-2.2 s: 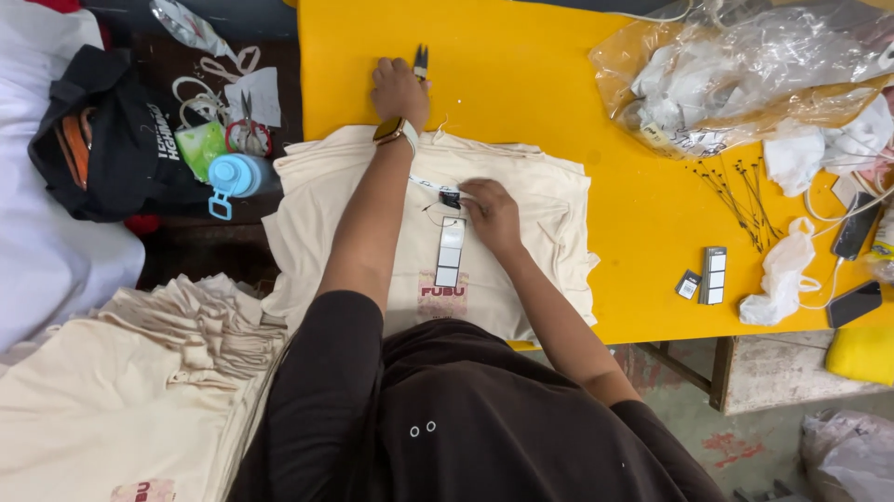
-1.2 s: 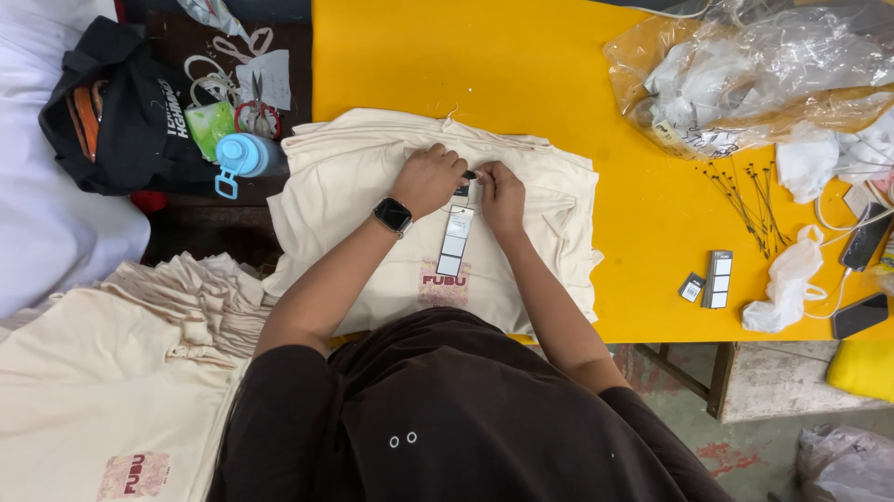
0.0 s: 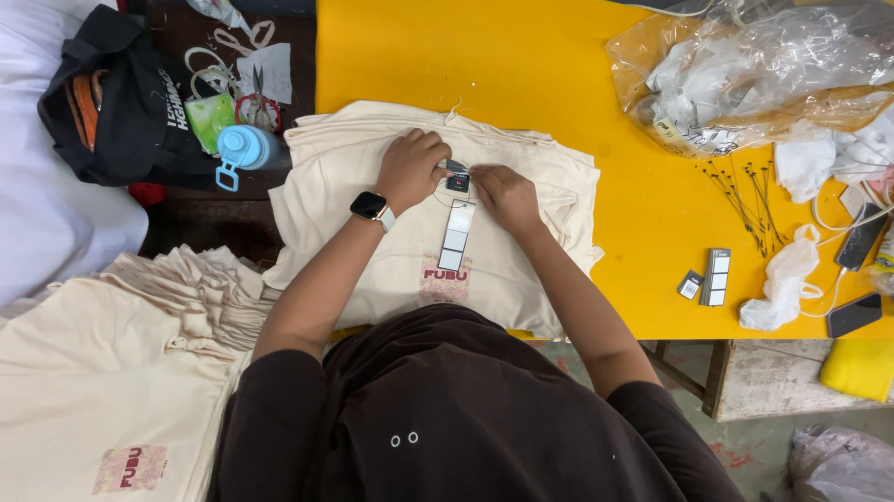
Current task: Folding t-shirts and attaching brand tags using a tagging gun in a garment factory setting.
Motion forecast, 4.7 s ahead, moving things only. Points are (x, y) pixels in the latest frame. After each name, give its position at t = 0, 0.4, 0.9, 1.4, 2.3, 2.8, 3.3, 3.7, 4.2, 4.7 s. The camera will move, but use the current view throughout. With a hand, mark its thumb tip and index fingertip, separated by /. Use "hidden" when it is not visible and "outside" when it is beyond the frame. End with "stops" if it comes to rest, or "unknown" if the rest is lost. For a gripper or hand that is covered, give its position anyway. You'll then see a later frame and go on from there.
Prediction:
right hand: (475, 179)/(473, 178) (475, 176)/(477, 172) (478, 177)/(476, 167) (464, 182)/(469, 165) (461, 188)/(469, 173) (468, 181)/(470, 173) (459, 185)/(468, 172) (455, 180)/(458, 169) (465, 174)/(463, 168) (460, 169)/(466, 168)

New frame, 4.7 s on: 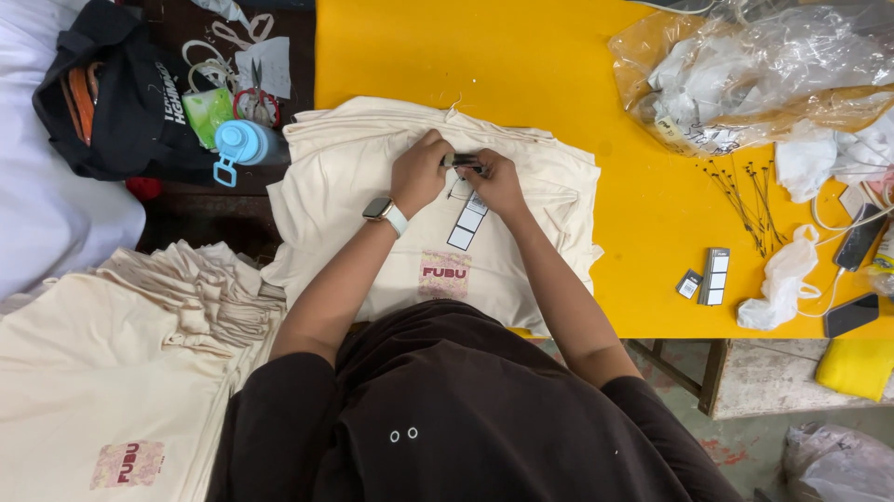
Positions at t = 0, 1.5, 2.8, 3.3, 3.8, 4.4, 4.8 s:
black thread snips: (458, 160) (444, 158) (437, 38) stops
cream FUBU t-shirt: (437, 229) (437, 229) (448, 240) (449, 266) (487, 443) outside (379, 495)
left hand: (446, 163)/(451, 155) (441, 161)/(430, 156) (353, 150)/(357, 140) (314, 325)/(304, 329) outside outside outside
right hand: (459, 168)/(466, 167) (462, 161)/(466, 166) (561, 339)/(569, 345) (601, 330)/(601, 333) (781, 353)/(808, 329) (516, 424)/(486, 436) (497, 411)/(465, 412)

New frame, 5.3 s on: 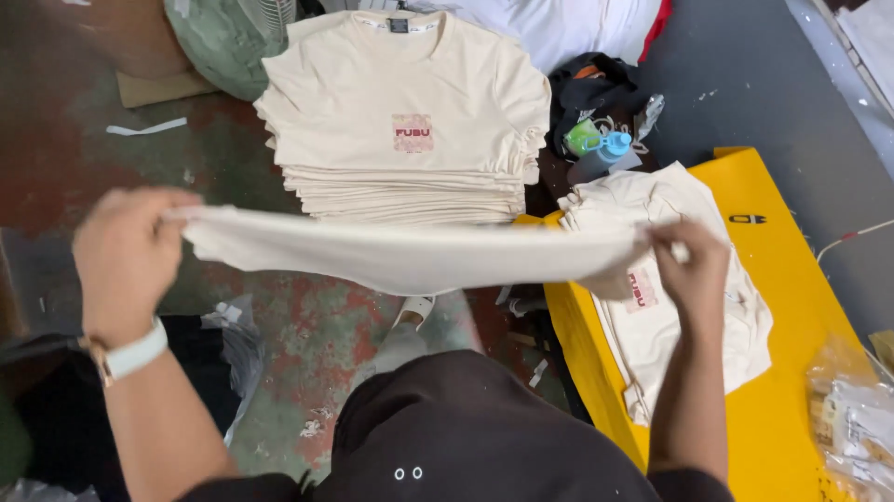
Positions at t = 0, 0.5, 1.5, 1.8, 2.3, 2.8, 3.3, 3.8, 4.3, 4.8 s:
cream FUBU t-shirt: (412, 252) outside (422, 133) stops
small barcode tag: hidden hidden hidden hidden outside (722, 448) (729, 454) (780, 494) (795, 448) (761, 457)
long black and white hang tag: hidden hidden outside outside outside outside outside outside (725, 450) (693, 446)
left hand: (167, 225)/(196, 203) outside (601, 221)/(606, 217) (575, 215)/(580, 209) (739, 429)/(737, 429) (729, 450)/(722, 441) (737, 457)/(728, 446) (789, 495)/(775, 484) (802, 451)/(803, 434) (768, 457)/(762, 448)
right hand: (658, 241)/(649, 234) outside (681, 394)/(698, 411) (718, 443)/(725, 452) outside outside outside outside outside outside

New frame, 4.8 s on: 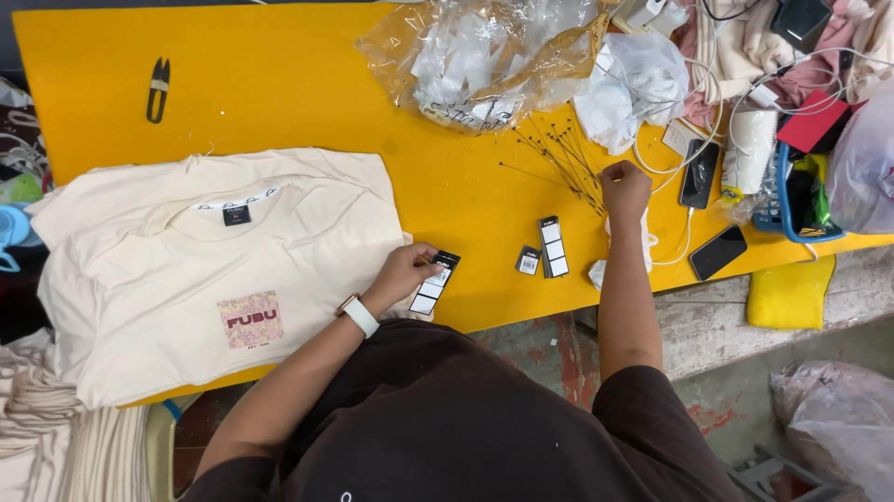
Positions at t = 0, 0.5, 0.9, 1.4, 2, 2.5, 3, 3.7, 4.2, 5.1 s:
small barcode tag: (441, 269) (412, 417) (236, 491) outside hidden hidden hidden outside outside outside
long black and white hang tag: (433, 284) (453, 295) (359, 342) (171, 418) hidden hidden hidden (72, 350) (19, 339) (19, 339)
black string tag fastener: (594, 177) (469, 273) (412, 248) (240, 344) (206, 320) (228, 288) (216, 276) (249, 256) (248, 246) (271, 285)
left hand: (441, 267)/(437, 254) (454, 282)/(459, 286) (377, 304)/(374, 291) (230, 336)/(217, 324) (187, 332)/(193, 327) (212, 300)/(213, 290) (203, 284)/(213, 277) (234, 296)/(235, 288) (227, 231)/(228, 223) (218, 223)/(218, 225)
right hand: (599, 177)/(605, 174) (472, 272)/(464, 268) (438, 243)/(436, 235) (240, 344)/(236, 344) (214, 323)/(209, 324) (232, 287)/(233, 289) (221, 277)/(220, 276) (249, 227)/(248, 229) (256, 230)/(276, 201) (249, 221)/(246, 222)

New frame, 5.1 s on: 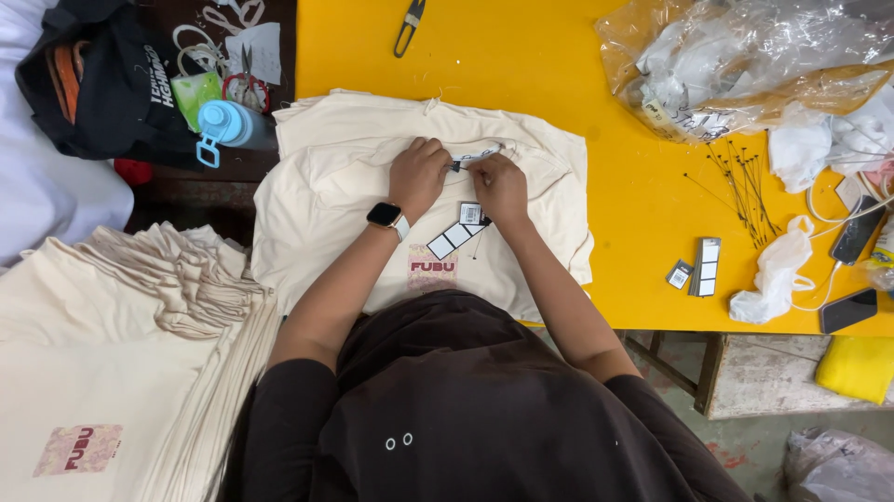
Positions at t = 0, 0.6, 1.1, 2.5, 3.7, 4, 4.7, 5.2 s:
black thread snips: (409, 25) (409, 25) (409, 25) (409, 25) (415, 20) (418, 140) (471, 127) (472, 139)
small barcode tag: (471, 213) (471, 213) (471, 213) (439, 201) (477, 164) (474, 168) (473, 208) (473, 208)
long black and white hang tag: (454, 237) (454, 237) hidden (436, 222) (469, 190) (467, 190) (457, 229) (457, 229)
black string tag fastener: (476, 237) (476, 234) (474, 207) (438, 173) (470, 145) (467, 145) hidden hidden
left hand: (445, 165)/(446, 167) (446, 169)/(448, 167) (470, 235)/(475, 236) (437, 174)/(439, 174) (403, 36)/(411, 11) (411, 144)/(415, 142) (476, 148)/(467, 127) (485, 152)/(478, 144)
right hand: (475, 170)/(471, 171) (462, 178)/(474, 162) (452, 181)/(461, 158) (439, 163)/(441, 166) (477, 139)/(465, 131) (469, 138)/(463, 130) (508, 143)/(504, 132) (494, 176)/(495, 163)

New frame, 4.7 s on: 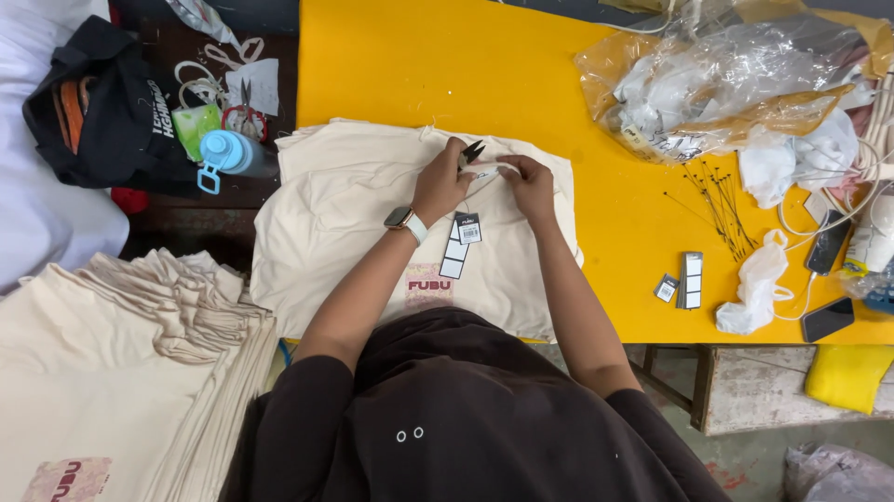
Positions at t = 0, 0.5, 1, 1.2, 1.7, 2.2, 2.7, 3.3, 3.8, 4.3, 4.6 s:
black thread snips: (469, 153) (471, 165) (499, 192) (474, 163) (473, 184) (471, 176) (478, 183) (483, 182) (474, 176) (480, 183) (488, 181)
left hand: (474, 173)/(466, 153) (482, 177)/(476, 169) (487, 188)/(490, 190) (476, 173)/(470, 160) (465, 194)/(464, 177) (472, 188)/(462, 169) (477, 188)/(467, 187) (479, 186)/(472, 184) (478, 179)/(464, 181) (480, 186)/(470, 185) (485, 182)/(476, 183)
right hand: (503, 168)/(499, 158) (493, 199)/(493, 186) (489, 202)/(489, 199) (498, 197)/(501, 192) (492, 192)/(493, 183) (485, 180)/(486, 182) (489, 175)/(495, 178) (490, 175)/(495, 177) (485, 181)/(493, 179) (491, 174)/(496, 175) (491, 174)/(496, 175)

